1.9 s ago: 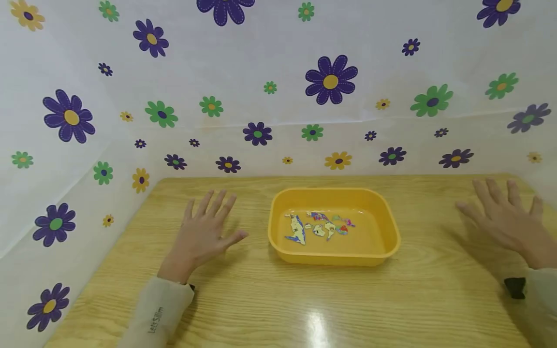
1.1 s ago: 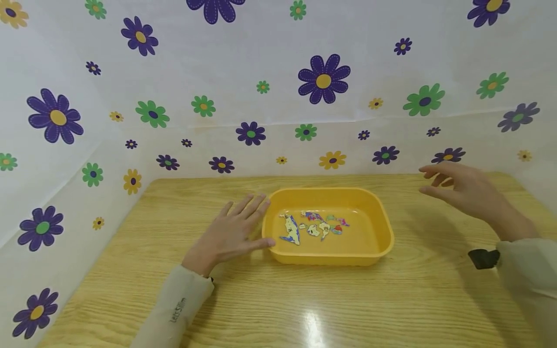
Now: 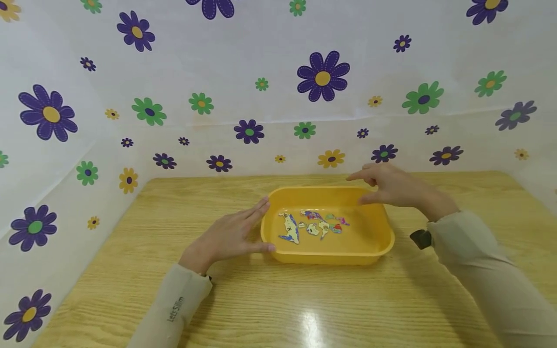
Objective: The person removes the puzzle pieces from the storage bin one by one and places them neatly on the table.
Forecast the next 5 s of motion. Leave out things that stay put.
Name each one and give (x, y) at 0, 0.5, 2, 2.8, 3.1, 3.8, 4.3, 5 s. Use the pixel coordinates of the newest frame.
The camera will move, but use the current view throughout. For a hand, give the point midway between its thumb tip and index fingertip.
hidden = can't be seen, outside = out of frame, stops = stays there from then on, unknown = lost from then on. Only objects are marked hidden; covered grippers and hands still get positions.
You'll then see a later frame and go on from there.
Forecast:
small pink puzzle piece: (343, 222) (343, 222) (342, 221) (368, 189) (380, 186) (395, 199) (395, 205) (394, 206)
right hand: (351, 192) (341, 207) (342, 222) (366, 193) (378, 189) (394, 201) (396, 200) (376, 186)

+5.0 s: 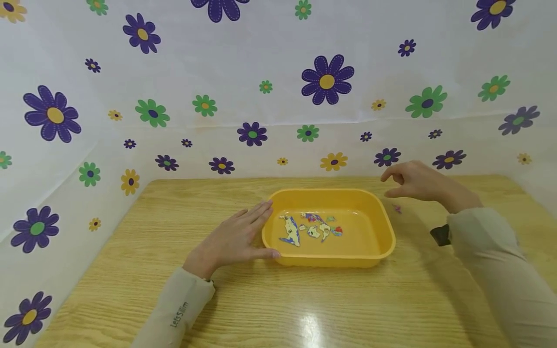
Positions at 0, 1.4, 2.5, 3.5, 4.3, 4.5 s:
red and blue puzzle piece: (337, 231) (337, 231) (337, 231) (353, 204) (401, 188) (407, 189)
right hand: (379, 189) (336, 223) (335, 232) (352, 207) (398, 191) (404, 193)

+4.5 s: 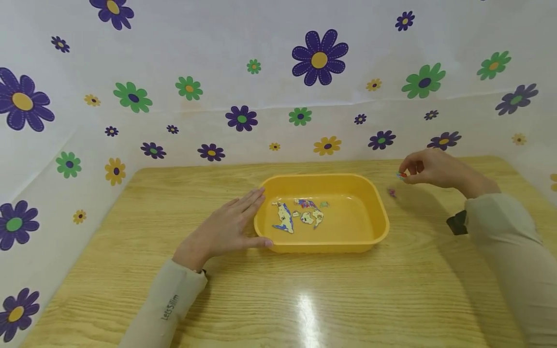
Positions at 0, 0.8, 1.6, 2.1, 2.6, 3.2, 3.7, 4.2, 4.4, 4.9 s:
red and blue puzzle piece: (402, 175) (404, 191) stops
right hand: (398, 179) (403, 190) (393, 171) (375, 164) (356, 164) (327, 173) (321, 187) (324, 199) (325, 203) (328, 202)

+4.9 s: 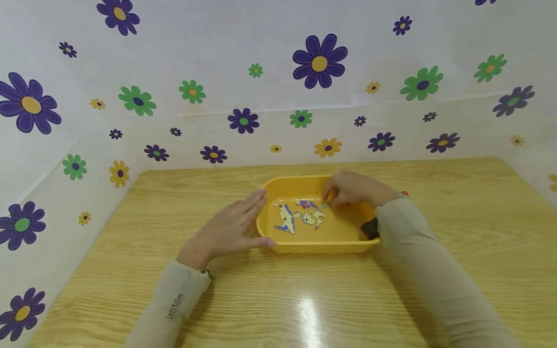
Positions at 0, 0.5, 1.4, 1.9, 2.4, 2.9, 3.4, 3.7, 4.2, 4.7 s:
small green puzzle piece: (326, 205) (325, 205) (325, 205) (323, 199) (327, 190) (340, 175) (357, 172) (365, 172) (385, 174) (405, 180)
right hand: (329, 203) (327, 204) (328, 205) (325, 201) (327, 192) (343, 178) (358, 175) (366, 174) (385, 177) (405, 184)

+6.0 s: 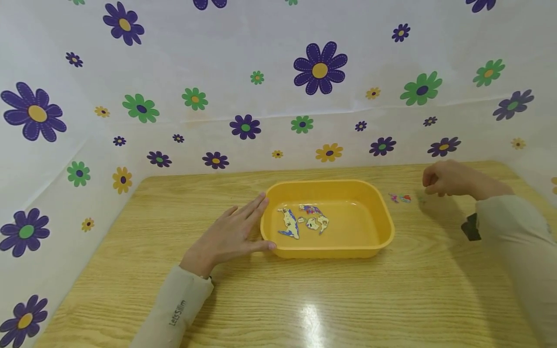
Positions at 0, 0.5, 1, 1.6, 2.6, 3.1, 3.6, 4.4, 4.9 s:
right hand: (422, 190) (403, 180) (378, 177) (349, 181) (324, 203) (324, 219) stops

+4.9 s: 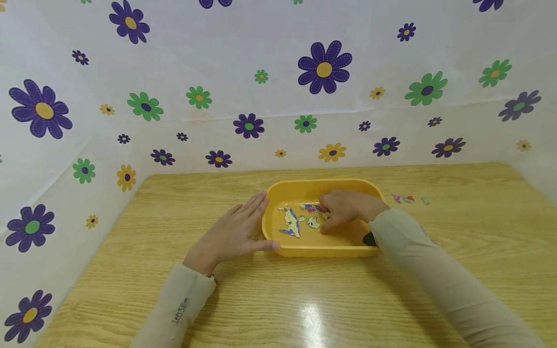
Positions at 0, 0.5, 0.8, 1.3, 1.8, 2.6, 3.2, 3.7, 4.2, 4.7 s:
cream puzzle piece with blue markings: (325, 217) (326, 212) (326, 206) (328, 195) (341, 183) (364, 178) (383, 177) (402, 177) (424, 183) (439, 193)
right hand: (324, 221) (323, 219) (322, 213) (324, 202) (336, 190) (359, 184) (378, 182) (396, 183) (418, 189) (432, 199)

